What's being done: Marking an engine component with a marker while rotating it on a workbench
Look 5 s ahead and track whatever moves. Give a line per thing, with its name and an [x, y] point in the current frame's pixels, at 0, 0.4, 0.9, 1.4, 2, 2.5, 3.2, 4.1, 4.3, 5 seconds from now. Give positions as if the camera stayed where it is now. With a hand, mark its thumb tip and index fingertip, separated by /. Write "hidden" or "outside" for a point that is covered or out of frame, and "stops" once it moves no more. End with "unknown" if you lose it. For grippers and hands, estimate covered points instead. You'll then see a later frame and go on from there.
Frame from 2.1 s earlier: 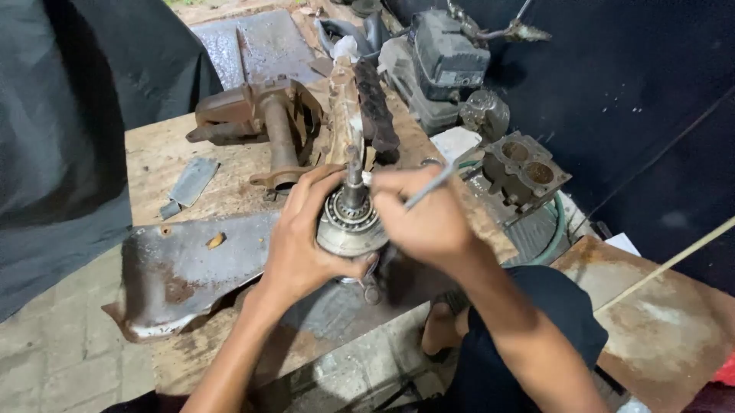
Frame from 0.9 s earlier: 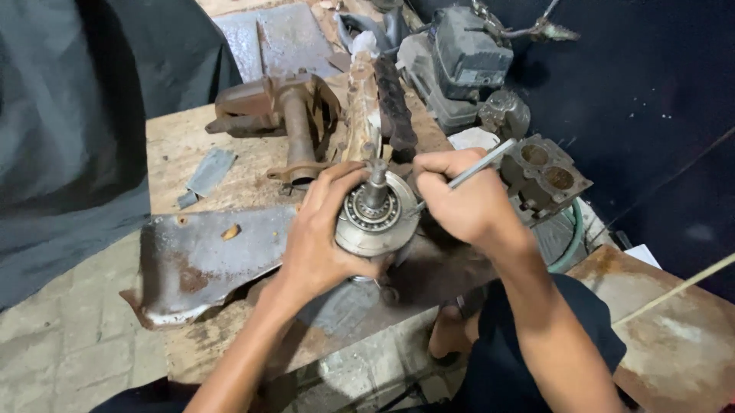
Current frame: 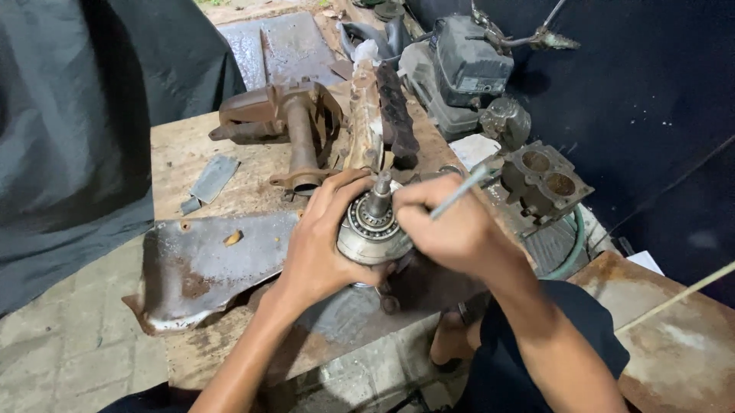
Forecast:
gray-handled wire brush: [443, 208] [451, 193] [466, 194] [443, 229] [459, 207] [439, 232] [440, 263] [469, 251] [445, 273] [469, 243]
left hand: [389, 272]/[370, 189] [395, 267]/[370, 184] [389, 273]/[371, 186] [391, 269]/[371, 186] [408, 264]/[372, 182] [396, 272]/[366, 190] [412, 274]/[368, 178] [393, 273]/[368, 175] [394, 275]/[369, 176] [395, 280]/[375, 179]
right hand: [440, 185]/[409, 188] [417, 210]/[392, 223] [436, 193]/[416, 204] [428, 208]/[411, 228] [428, 206]/[397, 212] [441, 194]/[430, 209] [402, 233]/[401, 257] [430, 224]/[429, 250] [394, 238]/[406, 260] [435, 219]/[437, 241]

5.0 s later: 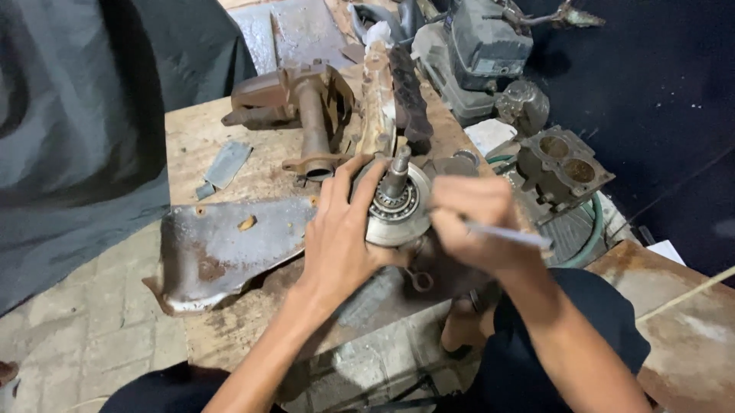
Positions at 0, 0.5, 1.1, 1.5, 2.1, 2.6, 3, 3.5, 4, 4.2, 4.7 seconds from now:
gray-handled wire brush: [482, 228] [449, 246] [472, 188] [461, 205] [478, 176] [458, 210] [482, 212] [496, 191] [474, 167] [482, 157] [460, 214]
left hand: [405, 266]/[386, 163] [397, 249]/[378, 161] [402, 261]/[376, 161] [409, 266]/[374, 161] [401, 257]/[378, 162] [395, 258]/[375, 161] [414, 259]/[376, 162] [402, 264]/[370, 141] [404, 277]/[385, 164] stops
right hand: [447, 203]/[449, 225] [401, 220]/[417, 245] [437, 184]/[441, 212] [426, 203]/[433, 224] [437, 179]/[447, 201] [424, 209]/[432, 230] [443, 207]/[418, 215] [482, 184]/[458, 185] [444, 181]/[438, 199] [460, 164]/[453, 185] [432, 216]/[421, 228]

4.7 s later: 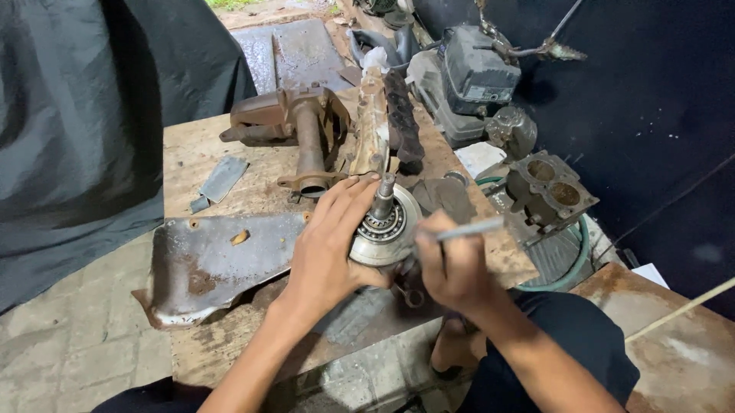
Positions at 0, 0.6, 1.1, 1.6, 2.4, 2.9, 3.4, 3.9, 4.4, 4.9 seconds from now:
gray-handled wire brush: [448, 234] [440, 241] [459, 194] [426, 242] [457, 175] [453, 203] [458, 179] [448, 209] [468, 201] [464, 219]
left hand: [393, 294]/[375, 184] [403, 294]/[377, 183] [405, 295]/[380, 181] [398, 291]/[374, 181] [403, 291]/[375, 183] [398, 289]/[379, 183] [395, 291]/[376, 184] [398, 287]/[377, 182] [399, 267]/[381, 182] [403, 268]/[380, 181]
right hand: [421, 235]/[411, 247] [414, 242]/[408, 251] [439, 199]/[432, 217] [402, 243]/[400, 249] [436, 188]/[427, 194] [424, 212]/[422, 231] [430, 191]/[430, 208] [421, 216]/[419, 236] [437, 204]/[435, 220] [429, 225]/[421, 231]

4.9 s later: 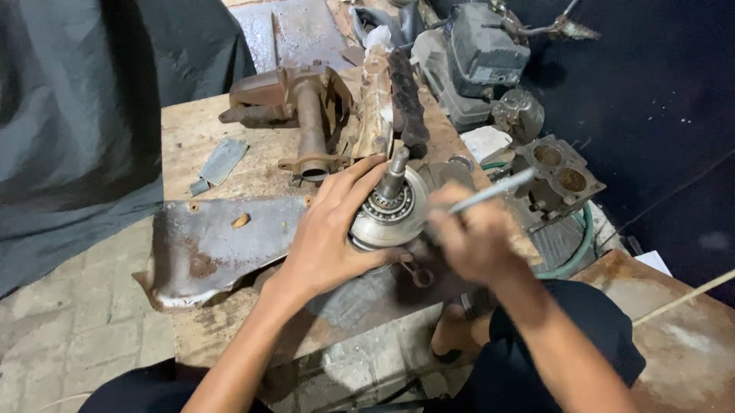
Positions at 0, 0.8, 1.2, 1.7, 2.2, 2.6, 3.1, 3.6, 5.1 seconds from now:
gray-handled wire brush: [471, 202] [444, 217] [471, 212] [481, 176] [481, 171] [455, 198] [456, 178] [472, 186] [450, 233]
left hand: [407, 251]/[385, 162] [393, 248]/[383, 164] [405, 250]/[383, 164] [406, 248]/[380, 162] [405, 248]/[383, 163] [405, 246]/[383, 164] [408, 249]/[384, 163] [411, 251]/[385, 165] [402, 248]/[385, 168]
right hand: [434, 208]/[426, 215] [404, 227]/[407, 239] [425, 217]/[424, 229] [438, 188]/[435, 213] [439, 186]/[437, 211] [414, 210]/[411, 223] [419, 198]/[418, 213] [427, 204]/[431, 219] [399, 239]/[396, 246]

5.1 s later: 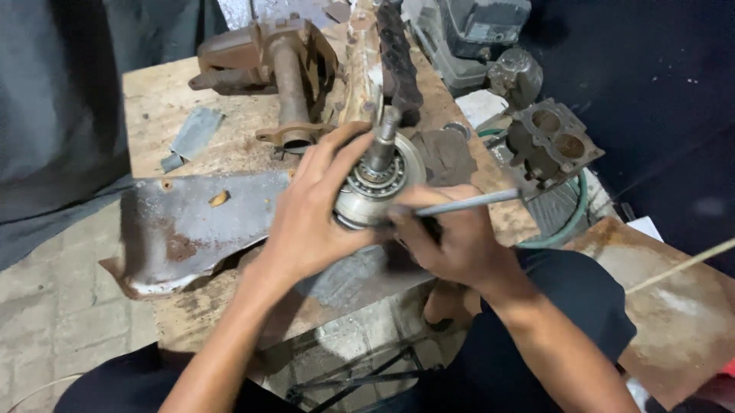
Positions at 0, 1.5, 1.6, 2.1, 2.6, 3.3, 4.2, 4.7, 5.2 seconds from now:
gray-handled wire brush: [448, 208] [507, 169] [505, 167] [494, 151] [469, 178] [494, 148] [456, 177] [487, 171] [482, 174]
right hand: [391, 216]/[388, 222] [467, 160]/[464, 186] [464, 160]/[468, 184] [452, 153]/[465, 177] [420, 174]/[437, 200] [447, 147]/[457, 175] [412, 172]/[435, 197] [448, 164]/[473, 180] [446, 166]/[456, 193]

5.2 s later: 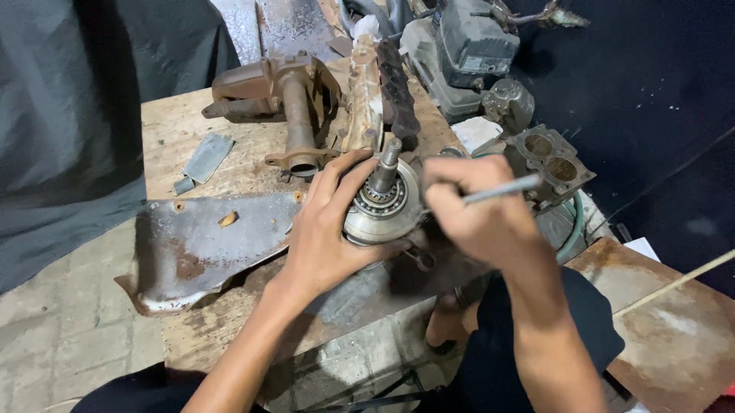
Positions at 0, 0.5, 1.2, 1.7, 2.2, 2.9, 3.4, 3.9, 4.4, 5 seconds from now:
gray-handled wire brush: [473, 197] [444, 214] [478, 196] [472, 197] [438, 221] [469, 195] [454, 202] [467, 186] [486, 167] [462, 194]
left hand: [406, 242]/[377, 160] [400, 244]/[376, 160] [401, 243]/[377, 160] [402, 242]/[376, 159] [390, 240]/[375, 159] [405, 244]/[378, 158] [394, 242]/[377, 159] [404, 245]/[376, 157] stops
right hand: [442, 190]/[451, 214] [413, 207]/[419, 230] [444, 186]/[465, 201] [430, 189]/[440, 214] [412, 214]/[424, 218] [423, 193]/[438, 213] [422, 202]/[434, 214] [423, 187]/[435, 209] [448, 168]/[472, 183] [419, 194]/[439, 215]

